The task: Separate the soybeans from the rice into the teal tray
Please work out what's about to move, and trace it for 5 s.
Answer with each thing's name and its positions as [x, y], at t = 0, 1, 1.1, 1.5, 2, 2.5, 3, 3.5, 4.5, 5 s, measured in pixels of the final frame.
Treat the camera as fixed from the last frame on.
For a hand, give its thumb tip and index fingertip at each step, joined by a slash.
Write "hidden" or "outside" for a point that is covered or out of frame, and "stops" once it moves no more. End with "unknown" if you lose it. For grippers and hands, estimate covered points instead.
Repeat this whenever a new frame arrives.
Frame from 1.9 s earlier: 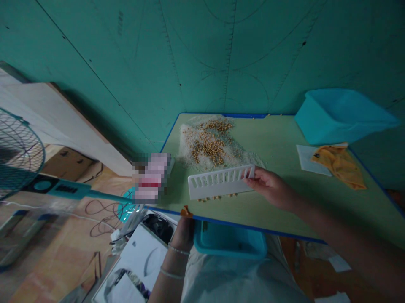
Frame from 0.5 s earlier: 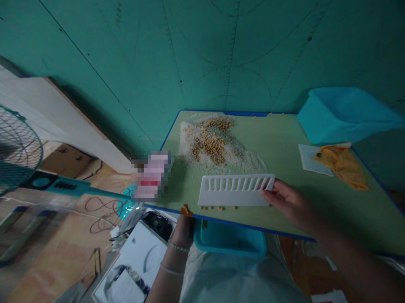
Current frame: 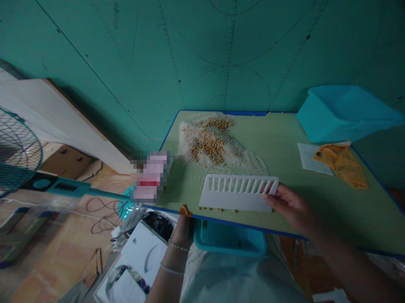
white slotted plastic scraper: [239, 193] [241, 195] [245, 194] [277, 193] [276, 207] [260, 200] [259, 202] [255, 199] [247, 200] [234, 192]
shallow teal tray: [230, 237] [230, 235] [230, 236] [230, 237] [232, 239] [230, 237] [230, 237] [228, 235] [213, 229] [219, 232]
left hand: [192, 205]/[198, 201] [193, 206]/[197, 201] [193, 206]/[197, 202] [190, 206]/[195, 201] [194, 204]/[198, 202] [192, 204]/[195, 201] [194, 203]/[196, 201] [191, 204]/[194, 203] [182, 204]/[182, 198] [186, 204]/[185, 201]
right hand: [262, 194]/[254, 191] [266, 196]/[258, 193] [271, 194]/[262, 191] [302, 194]/[294, 189] [304, 208]/[294, 202] [288, 202]/[278, 196] [286, 204]/[276, 199] [282, 203]/[272, 199] [274, 204]/[264, 201] [258, 194]/[251, 191]

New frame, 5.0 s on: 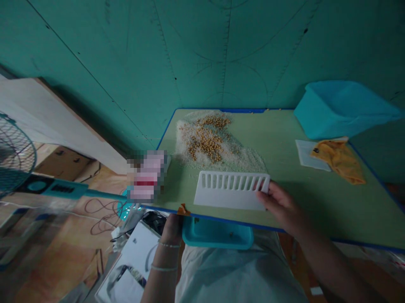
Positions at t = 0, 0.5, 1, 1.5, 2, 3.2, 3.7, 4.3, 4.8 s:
white slotted plastic scraper: [232, 190] [262, 168] [286, 179] [281, 183] [277, 189] [274, 193] [349, 170] [266, 144] [241, 133]
shallow teal tray: [218, 231] [226, 236] [229, 236] [229, 236] [229, 236] [230, 236] [230, 236] [229, 238] [226, 237]
left hand: [184, 204]/[183, 200] [189, 204]/[192, 200] [188, 203]/[192, 198] [188, 203]/[192, 198] [190, 202]/[193, 198] [192, 202]/[195, 198] [194, 203]/[194, 196] [193, 203]/[194, 199] [187, 205]/[190, 201]
right hand: [255, 191]/[249, 189] [284, 175]/[282, 168] [313, 182]/[312, 172] [309, 186]/[306, 177] [305, 188]/[299, 181] [305, 192]/[301, 185] [359, 185]/[373, 166] [286, 148]/[288, 140] [257, 136]/[260, 132]

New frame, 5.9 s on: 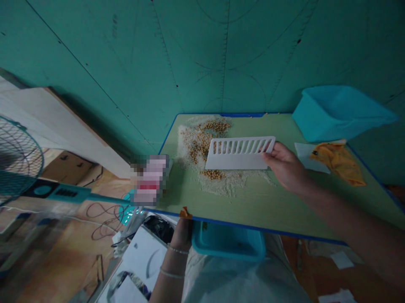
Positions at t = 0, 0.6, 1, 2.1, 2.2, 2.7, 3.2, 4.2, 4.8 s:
white slotted plastic scraper: [240, 153] [239, 135] [244, 132] [231, 161] [231, 163] [234, 169] [232, 177] [231, 164] [233, 170]
right hand: [257, 155]/[258, 151] [255, 141]/[258, 135] [257, 136]/[261, 132] [251, 161]/[250, 157] [251, 163]/[249, 158] [254, 170]/[252, 164] [254, 176]/[251, 169] [251, 168]/[249, 163] [252, 171]/[252, 169]

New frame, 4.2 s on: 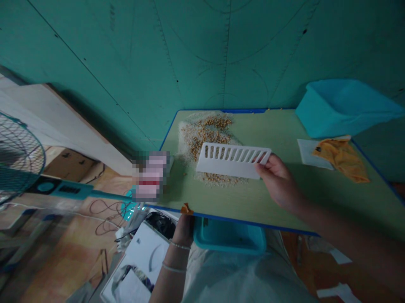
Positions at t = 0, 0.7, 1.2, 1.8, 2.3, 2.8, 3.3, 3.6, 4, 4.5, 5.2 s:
white slotted plastic scraper: [233, 161] [235, 166] [234, 170] [233, 172] [234, 173] [236, 175] [234, 184] [234, 189] [235, 198] [239, 209] [227, 161]
right hand: [253, 164]/[251, 160] [254, 168]/[254, 165] [254, 171]/[253, 169] [254, 173]/[253, 169] [254, 174]/[253, 169] [256, 178]/[255, 173] [256, 185]/[253, 184] [257, 190]/[252, 187] [258, 196]/[254, 196] [265, 206]/[259, 205] [249, 161]/[248, 155]

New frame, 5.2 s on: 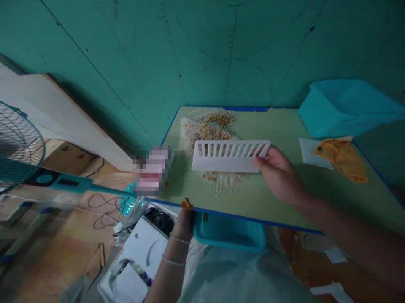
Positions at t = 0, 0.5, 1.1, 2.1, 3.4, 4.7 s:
white slotted plastic scraper: [230, 156] [201, 152] [222, 179] [228, 162] [253, 147] [244, 159]
shallow teal tray: [230, 230] [218, 226] [215, 223] [226, 228] [236, 230] [239, 229]
left hand: [193, 197]/[197, 191] [187, 203]/[188, 200] [184, 203]/[185, 200] [195, 199]/[194, 197] [196, 197]/[198, 194] [201, 197]/[198, 188]
right hand: [252, 157]/[251, 151] [219, 146]/[221, 146] [243, 171]/[245, 172] [247, 164]/[247, 159] [271, 149]/[272, 145] [265, 158]/[262, 153]

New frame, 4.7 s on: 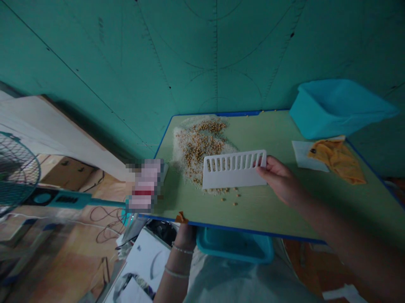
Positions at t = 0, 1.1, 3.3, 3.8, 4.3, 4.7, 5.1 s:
white slotted plastic scraper: [235, 169] [243, 183] [262, 185] [255, 186] [246, 186] [243, 190] [241, 194]
right hand: [255, 168]/[253, 163] [265, 183]/[263, 177] [285, 189]/[286, 182] [277, 188]/[277, 182] [268, 186]/[266, 181] [265, 191]/[264, 184] [264, 193]/[262, 188]

